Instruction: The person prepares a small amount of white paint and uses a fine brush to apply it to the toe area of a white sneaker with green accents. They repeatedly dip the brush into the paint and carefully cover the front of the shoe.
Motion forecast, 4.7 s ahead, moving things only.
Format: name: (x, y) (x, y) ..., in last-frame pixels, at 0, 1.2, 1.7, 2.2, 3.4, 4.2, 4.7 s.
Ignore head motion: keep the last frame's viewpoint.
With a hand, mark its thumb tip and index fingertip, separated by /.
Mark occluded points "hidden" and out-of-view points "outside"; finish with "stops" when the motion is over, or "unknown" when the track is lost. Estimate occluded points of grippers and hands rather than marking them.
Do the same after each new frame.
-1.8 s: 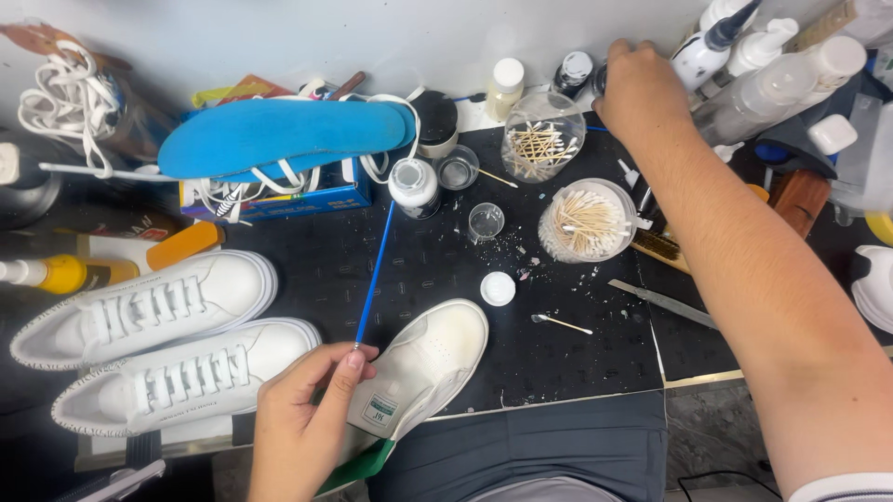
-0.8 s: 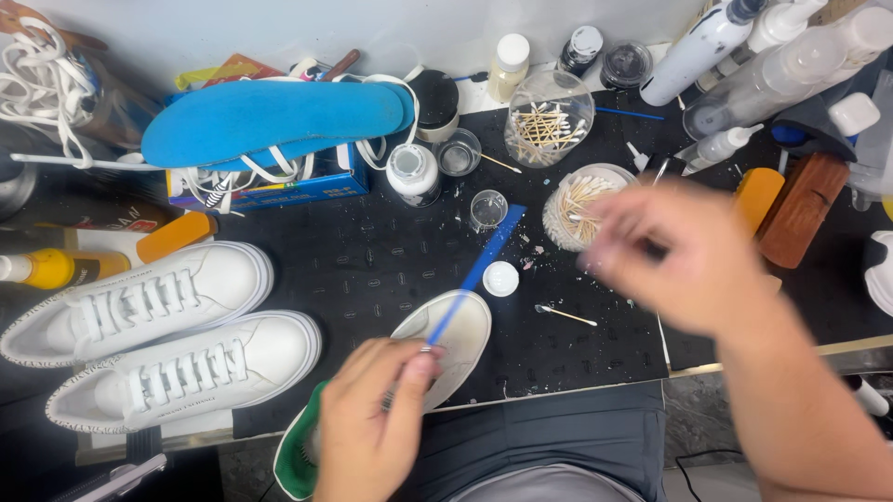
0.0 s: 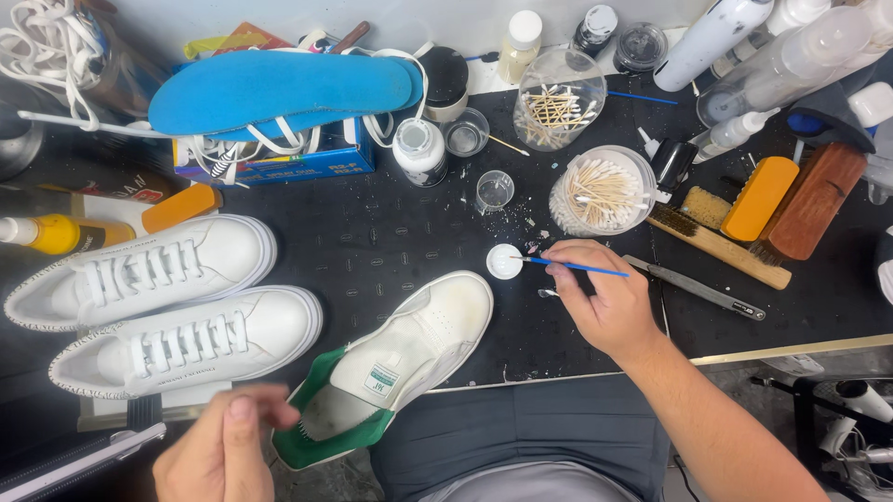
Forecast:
blue fine paintbrush: (569, 265) (568, 295) (545, 311) (560, 305) (570, 266) (611, 224) (625, 218)
white sneaker with green lining: (391, 365) (392, 360) (392, 358) (395, 359) (376, 316) (370, 338) (370, 338)
left hand: (245, 396)/(277, 382) (447, 388)/(451, 363) (449, 390)/(455, 362) (442, 389)/(457, 358) (431, 335)/(442, 318) (491, 194)/(506, 159) (515, 184)/(528, 124)
right hand: (554, 267)/(555, 257) (568, 293)/(567, 293) (539, 311)/(541, 309) (553, 305)/(553, 304) (555, 264)/(557, 258) (601, 223)/(604, 218) (621, 215)/(622, 211)

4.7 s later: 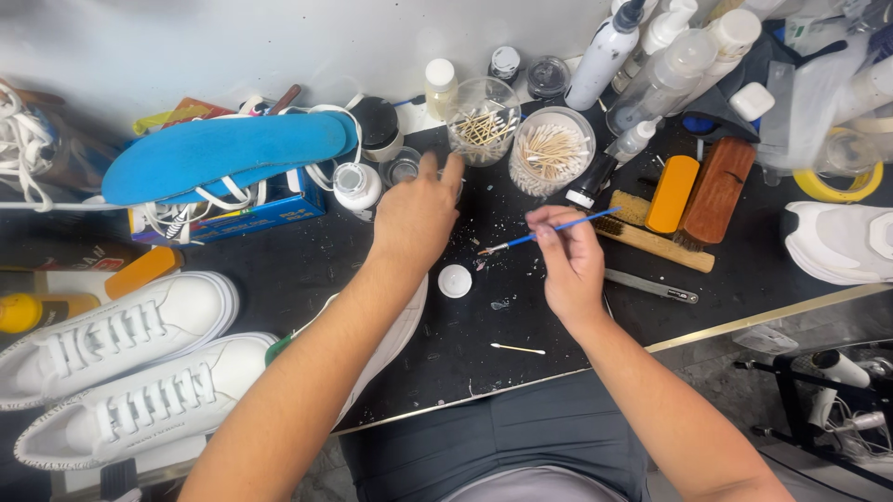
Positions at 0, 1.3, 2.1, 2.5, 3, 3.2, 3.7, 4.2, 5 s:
blue fine paintbrush: (547, 231) (584, 254) (554, 255) (542, 234) (521, 229) (520, 226) (514, 251) (468, 287) (466, 286)
white sneaker with green lining: (382, 342) (382, 342) (382, 342) (382, 342) (382, 342) (334, 357) (346, 354) stops
white bottle cap with paint: (455, 280) (455, 280) (455, 283) (472, 239) (469, 231) stops
left hand: (449, 214)/(449, 162) (491, 108)/(486, 110) (474, 311)/(448, 298) (480, 258)/(457, 244) (418, 365)/(394, 350) (388, 366)/(361, 336) (380, 364)/(383, 349) (386, 368)/(387, 351) (388, 372)/(389, 352)
right hand: (543, 229)/(544, 226) (584, 248)/(581, 250) (556, 254)/(553, 250) (533, 235)/(533, 229) (508, 229)/(513, 223) (509, 226)/(512, 222) (514, 245)/(515, 251) (465, 283)/(465, 287) (465, 284)/(466, 286)

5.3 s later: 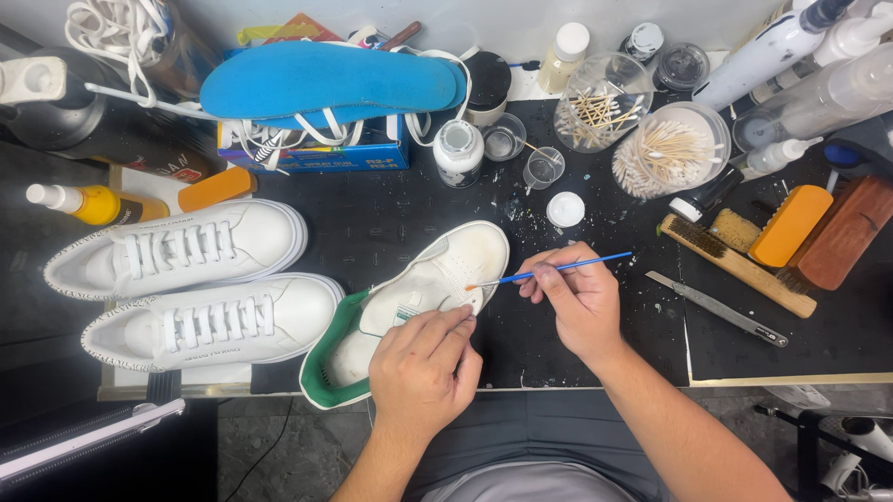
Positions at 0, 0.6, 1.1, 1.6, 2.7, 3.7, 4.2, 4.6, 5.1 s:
blue fine paintbrush: (550, 271) (559, 267) (565, 271) (575, 272) (651, 218) (590, 249) (656, 227) (642, 221) (632, 238)
right hand: (549, 267)/(550, 268) (559, 262)/(558, 265) (568, 263)/(566, 267) (572, 266)/(572, 268) (644, 212)/(646, 214) (585, 245)/(584, 249) (639, 223)/(647, 218) (626, 217)/(632, 216) (634, 231)/(637, 239)

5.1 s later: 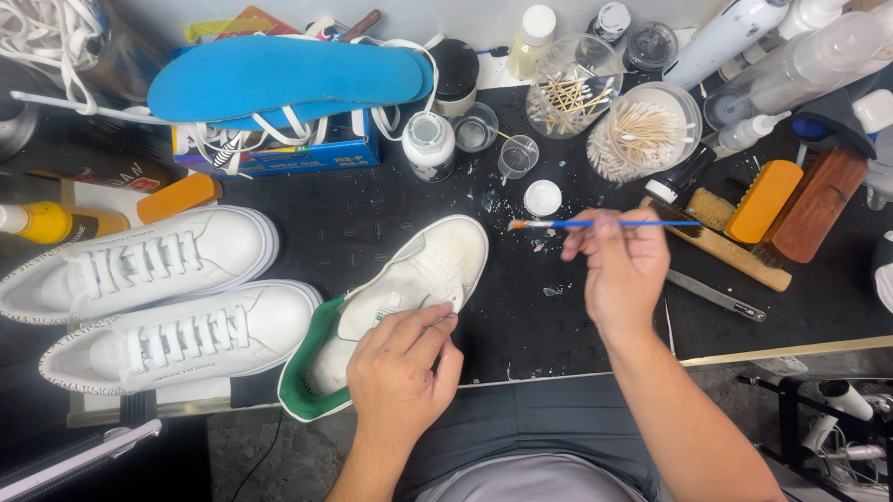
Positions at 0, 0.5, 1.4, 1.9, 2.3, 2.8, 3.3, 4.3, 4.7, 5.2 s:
blue fine paintbrush: (604, 223) (555, 233) (565, 231) (617, 213) (601, 208) (613, 206) (532, 237) (551, 224) (539, 226) (620, 202)
left hand: (446, 337)/(451, 322) (447, 341)/(452, 324) (449, 342)/(454, 324) (446, 344)/(452, 325) (447, 343)/(453, 324) (450, 343)/(456, 324) (452, 347)/(459, 327) (457, 352)/(463, 333) (461, 356)/(467, 335) (451, 343)/(457, 320)
right hand: (606, 217)/(609, 224) (549, 229)/(550, 236) (558, 227)/(561, 232) (603, 210)/(610, 205) (587, 206)/(591, 201) (619, 199)/(618, 204) (531, 232)/(531, 237) (542, 222)/(542, 225) (537, 219)/(537, 220) (606, 200)/(608, 189)

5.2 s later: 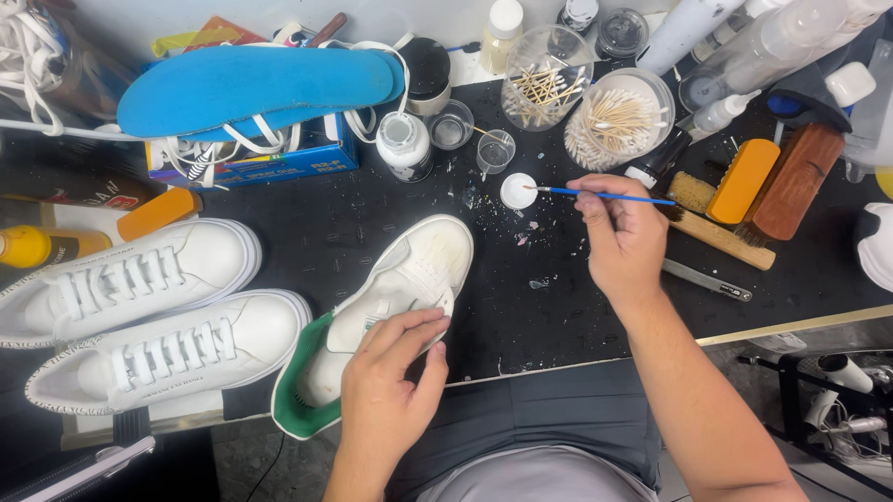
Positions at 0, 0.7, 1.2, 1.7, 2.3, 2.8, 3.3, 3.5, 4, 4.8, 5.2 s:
blue fine paintbrush: (600, 195) (588, 181) (506, 229) (491, 228) (503, 226) (500, 227) (508, 231) (509, 233) (511, 244) (507, 242) (533, 227)
right hand: (586, 195)/(588, 183) (584, 174)/(585, 177) (505, 222)/(504, 225) (483, 225)/(484, 229) (497, 221)/(500, 226) (495, 221)/(498, 226) (500, 228)/(502, 231) (504, 230)/(505, 231) (511, 241)/(512, 241) (503, 242)/(503, 241) (523, 224)/(526, 225)

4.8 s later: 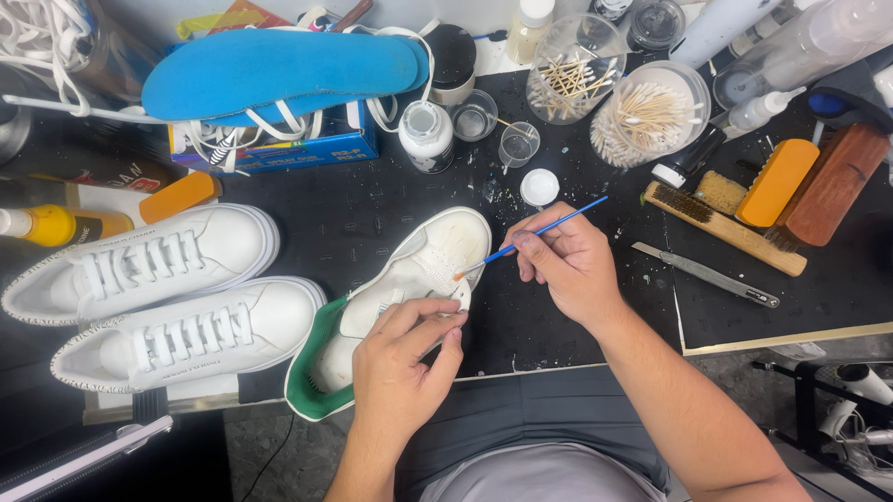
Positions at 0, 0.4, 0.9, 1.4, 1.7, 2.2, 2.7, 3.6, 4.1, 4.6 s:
blue fine paintbrush: (530, 238) (557, 224) (636, 189) (611, 204) (620, 191) (566, 218) (549, 221) (538, 208) (555, 209) (630, 189)
white sneaker with green lining: (391, 310) (390, 309) (388, 310) (396, 316) stops
left hand: (455, 331)/(461, 316) (458, 333)/(461, 318) (450, 345)/(456, 316) (458, 365)/(462, 331) (459, 361)/(463, 331) (459, 358)/(465, 333) stops
right hand: (525, 239)/(526, 237) (548, 221)/(551, 221) (620, 189)/(628, 180) (594, 202)/(598, 197) (605, 188)/(608, 188) (571, 210)/(568, 215) (543, 216)/(545, 222) (529, 208)/(531, 209) (545, 204)/(546, 208) (612, 188)/(619, 182)

